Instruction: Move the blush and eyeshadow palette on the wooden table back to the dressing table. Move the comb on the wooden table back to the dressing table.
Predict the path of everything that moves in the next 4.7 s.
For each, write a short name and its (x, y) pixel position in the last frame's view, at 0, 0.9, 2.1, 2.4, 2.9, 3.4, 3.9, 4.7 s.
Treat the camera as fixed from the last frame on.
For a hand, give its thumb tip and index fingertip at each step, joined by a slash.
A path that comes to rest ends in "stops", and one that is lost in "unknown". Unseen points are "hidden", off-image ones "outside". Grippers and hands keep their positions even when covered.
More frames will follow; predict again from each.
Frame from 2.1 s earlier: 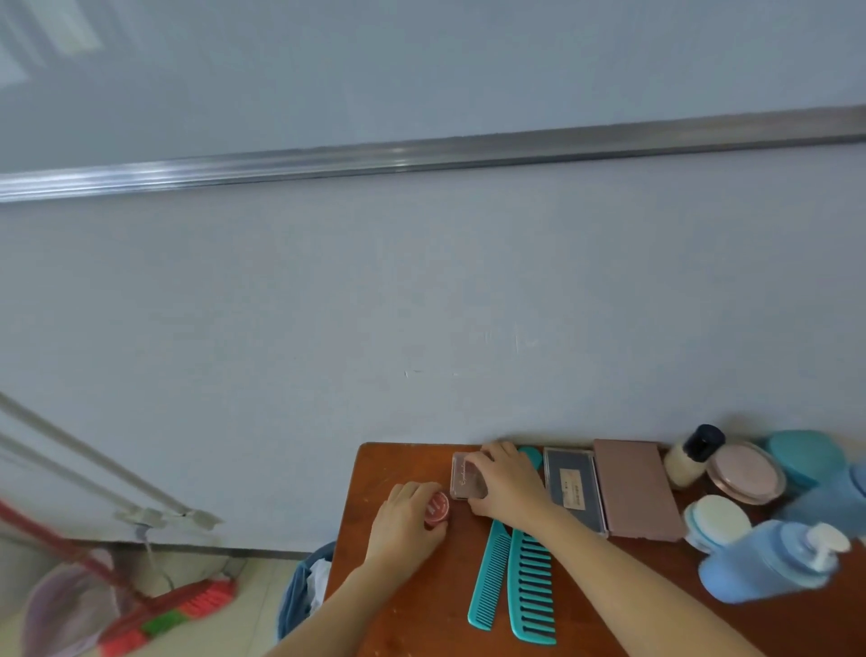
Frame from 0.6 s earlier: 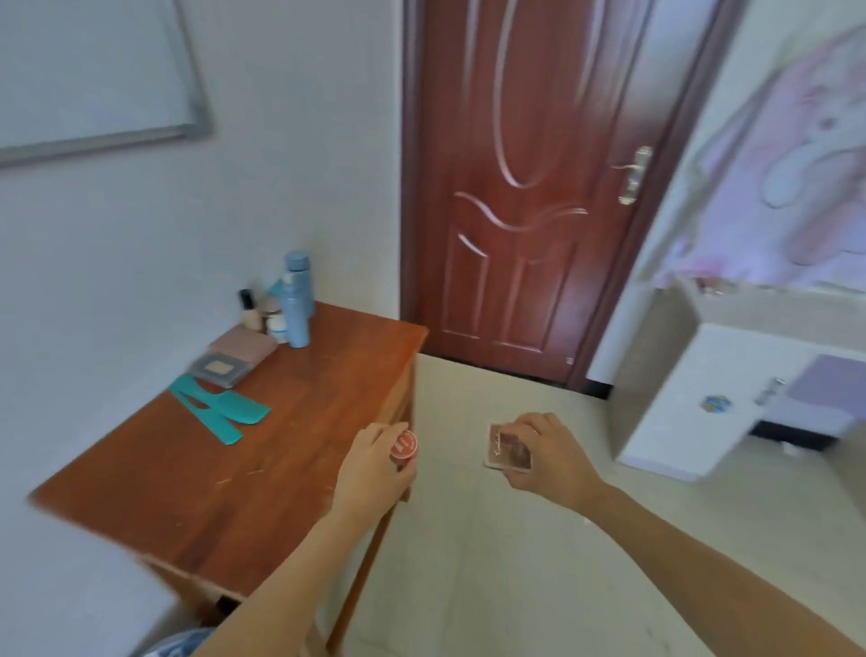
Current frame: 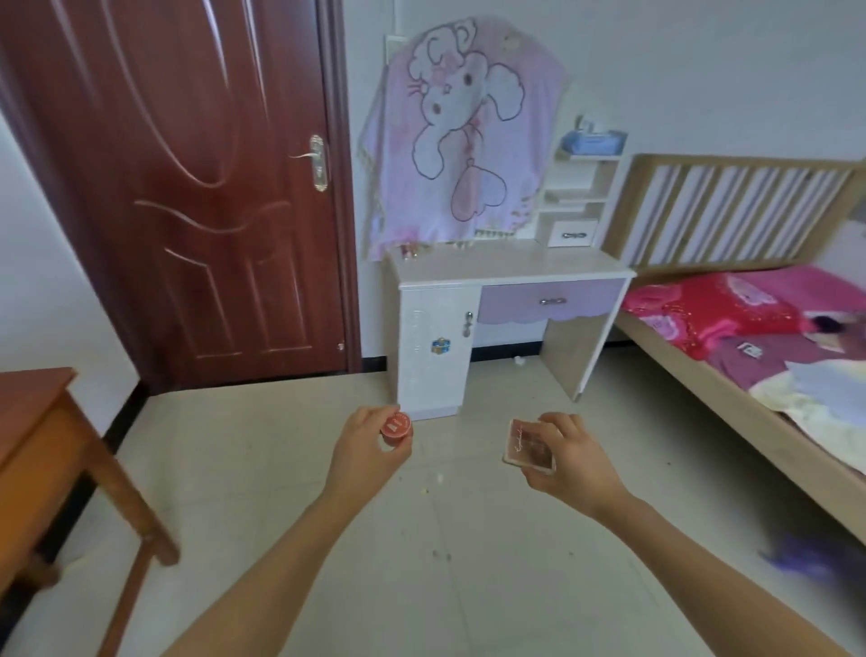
small round red blush pot: (396, 427) (536, 290) (478, 257) (451, 269) (427, 258) (418, 254) (419, 250) hidden
small clear square eyeshadow palette: (529, 447) (610, 305) (526, 254) (505, 269) (450, 254) (426, 259) (427, 253) hidden
left hand: (405, 437)/(397, 406) (545, 296)/(535, 280) (484, 260)/(469, 253) (456, 272)/(443, 268) (431, 261)/(419, 258) (420, 256)/(410, 255) (418, 255)/(405, 251) (412, 321)/(396, 321)
right hand: (529, 483)/(527, 437) (610, 319)/(608, 297) (531, 258)/(522, 252) (510, 274)/(504, 274) (454, 255)/(448, 258) (432, 268)/(427, 258) (431, 263)/(427, 252) (387, 300)/(378, 289)

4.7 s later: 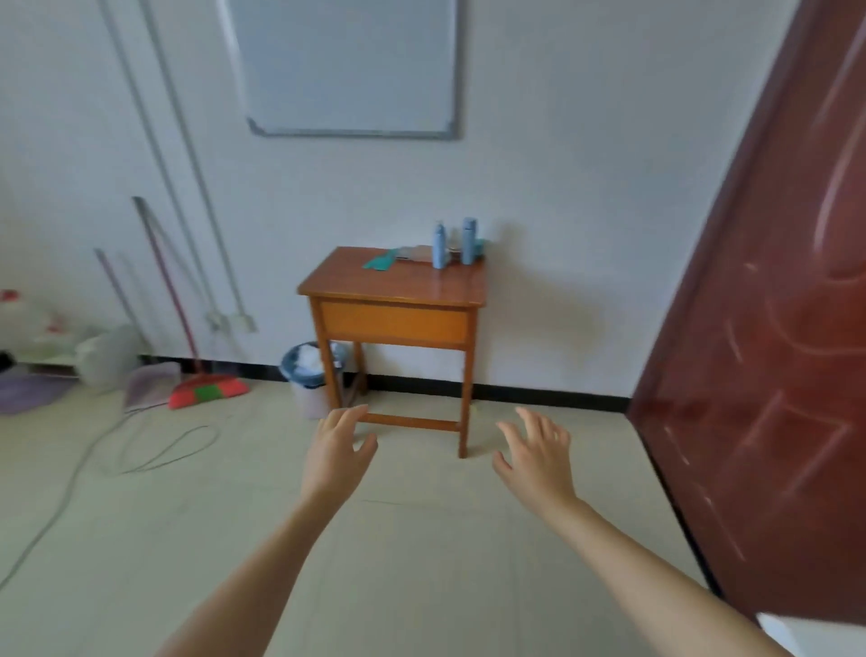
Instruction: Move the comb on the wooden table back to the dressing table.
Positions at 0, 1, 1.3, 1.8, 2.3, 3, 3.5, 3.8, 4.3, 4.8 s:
left hand: (371, 437)/(366, 410) (253, 264)/(243, 243) (236, 255)/(229, 237) (181, 238)/(181, 226) (257, 224)/(260, 213) (310, 240)/(314, 238) (354, 258)/(359, 256) (358, 263)/(361, 258) (369, 260)/(363, 258) (370, 265)/(364, 262)
right hand: (499, 459)/(506, 436) (365, 258)/(362, 233) (348, 256)/(344, 233) (268, 270)/(265, 250) (314, 228)/(319, 210) (351, 247)/(362, 241) (375, 262)/(387, 260) (377, 261)/(392, 258) (383, 262)/(394, 256) (386, 271)/(395, 264)

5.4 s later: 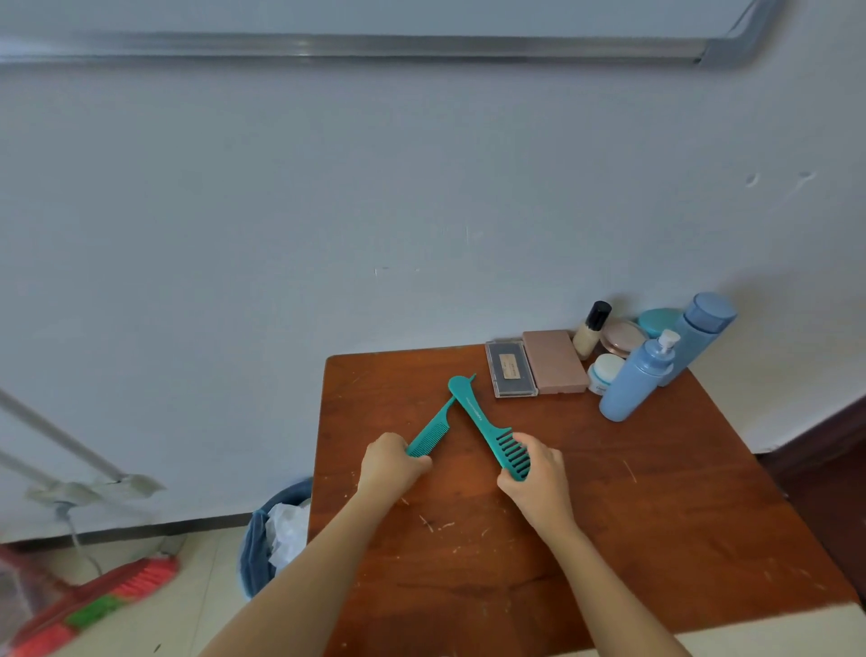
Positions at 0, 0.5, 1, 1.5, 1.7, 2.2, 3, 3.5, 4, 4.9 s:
thin teal tail comb: (436, 427) (401, 439) (447, 597) outside hidden hidden hidden hidden hidden hidden
teal wide-tooth comb: (491, 431) (478, 461) outside hidden hidden hidden hidden hidden hidden hidden
left hand: (427, 454)/(411, 450) (372, 462)/(371, 447) (389, 620)/(402, 590) outside unknown
right hand: (500, 466)/(514, 425) (460, 501)/(506, 473) outside unknown

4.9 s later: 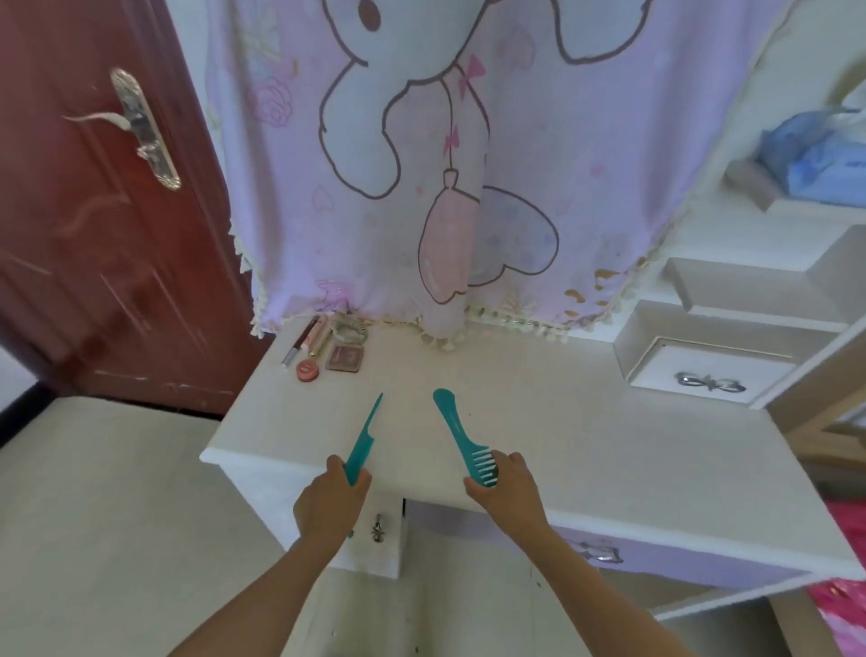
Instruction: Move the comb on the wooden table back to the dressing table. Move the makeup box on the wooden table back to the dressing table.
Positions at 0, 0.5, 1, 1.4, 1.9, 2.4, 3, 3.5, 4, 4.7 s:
thin teal tail comb: (364, 440) (371, 369) (365, 372) (365, 372) (365, 372) (365, 372) (365, 372) hidden hidden hidden
teal wide-tooth comb: (465, 440) (464, 377) (399, 356) (380, 359) (379, 362) (386, 375) (386, 375) hidden hidden hidden
left hand: (359, 465)/(343, 479) (374, 389)/(360, 395) (327, 397)/(317, 402) (306, 409)/(307, 412) (306, 400)/(306, 405) (329, 473)/(311, 468) outside unknown
right hand: (466, 474)/(479, 459) (464, 404)/(478, 392) (394, 380)/(409, 372) (374, 382)/(397, 370) (382, 380)/(395, 366) (414, 453)/(418, 428) (254, 638)/(239, 594) unknown

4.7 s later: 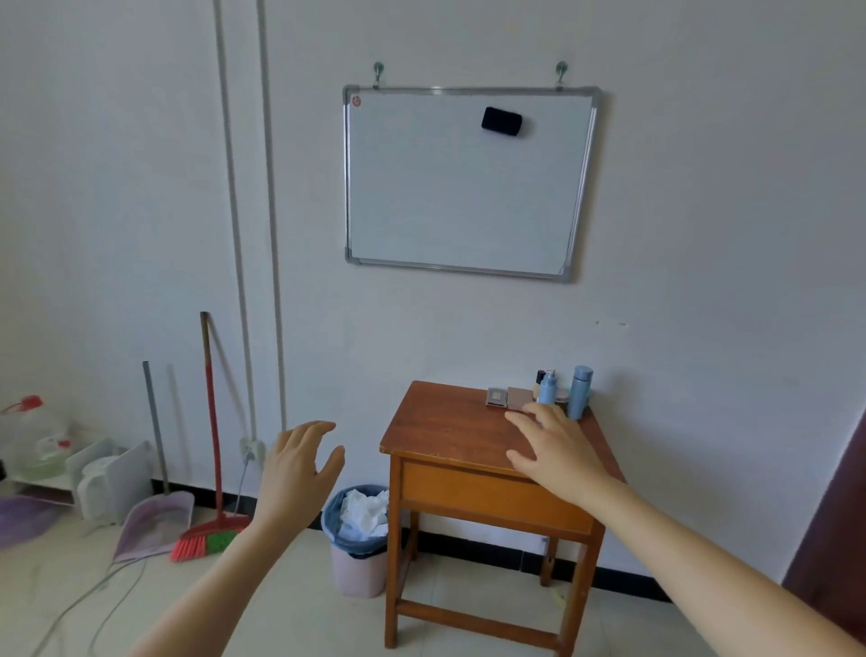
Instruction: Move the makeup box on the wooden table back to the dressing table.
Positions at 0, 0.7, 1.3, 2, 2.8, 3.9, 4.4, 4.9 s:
dark makeup box with clear lid: (497, 397) (497, 397) (497, 397) (497, 397) (497, 397) (451, 401) (470, 407) (474, 421)
dusty pink rectangular makeup box: (520, 400) (520, 400) (520, 400) (520, 400) (509, 396) (503, 407) (518, 431) (502, 455)
left hand: (340, 444)/(332, 419) (387, 380)/(386, 371) (461, 380)/(457, 375) (465, 399)/(462, 396) (465, 397)/(461, 393) (459, 406)/(444, 386) (474, 411)/(466, 389) (461, 418)/(473, 396)
right hand: (503, 443)/(502, 401) (449, 397)/(450, 377) (508, 397)/(512, 385) (498, 405)/(504, 400) (497, 398)/(516, 397) (495, 415)/(512, 401) (504, 452)/(523, 428) (473, 472)/(503, 449)

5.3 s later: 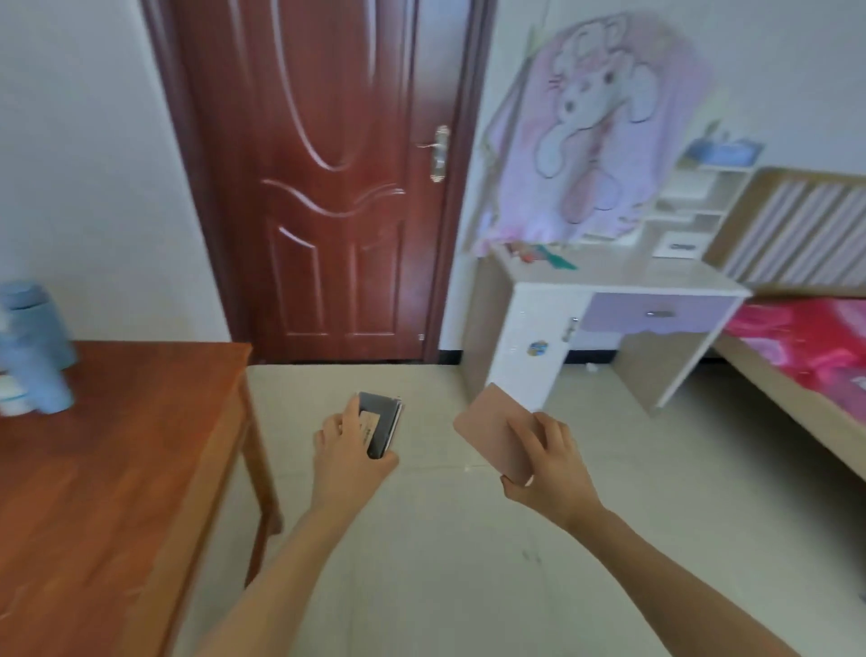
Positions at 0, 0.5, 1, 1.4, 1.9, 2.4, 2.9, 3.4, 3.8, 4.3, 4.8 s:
dark makeup box with clear lid: (375, 424) (599, 419) (630, 319) (632, 313) (641, 287) (593, 263) (577, 254) (558, 249) stops
dusty pink rectangular makeup box: (499, 432) (754, 451) (744, 335) (720, 329) (709, 281) (647, 258) (614, 257) (600, 253) (587, 250) (579, 254) (577, 252)
left hand: (389, 451)/(353, 392) (632, 450)/(590, 387) (653, 334)/(621, 299) (654, 321)/(624, 295) (661, 289)/(634, 271) (610, 265)/(586, 255) (588, 253)/(567, 247) (569, 249)/(553, 247) (564, 249)/(550, 247) (565, 247)/(549, 247) (557, 240)/(546, 238)
right hand: (504, 483)/(512, 420) (754, 509)/(773, 447) (742, 371)/(755, 332) (716, 350)/(729, 324) (708, 300)/(717, 274) (648, 270)/(652, 253) (616, 262)/(617, 260) (604, 257)/(601, 257) (587, 258)/(588, 256) (574, 262)/(580, 257) (585, 250)/(585, 240)

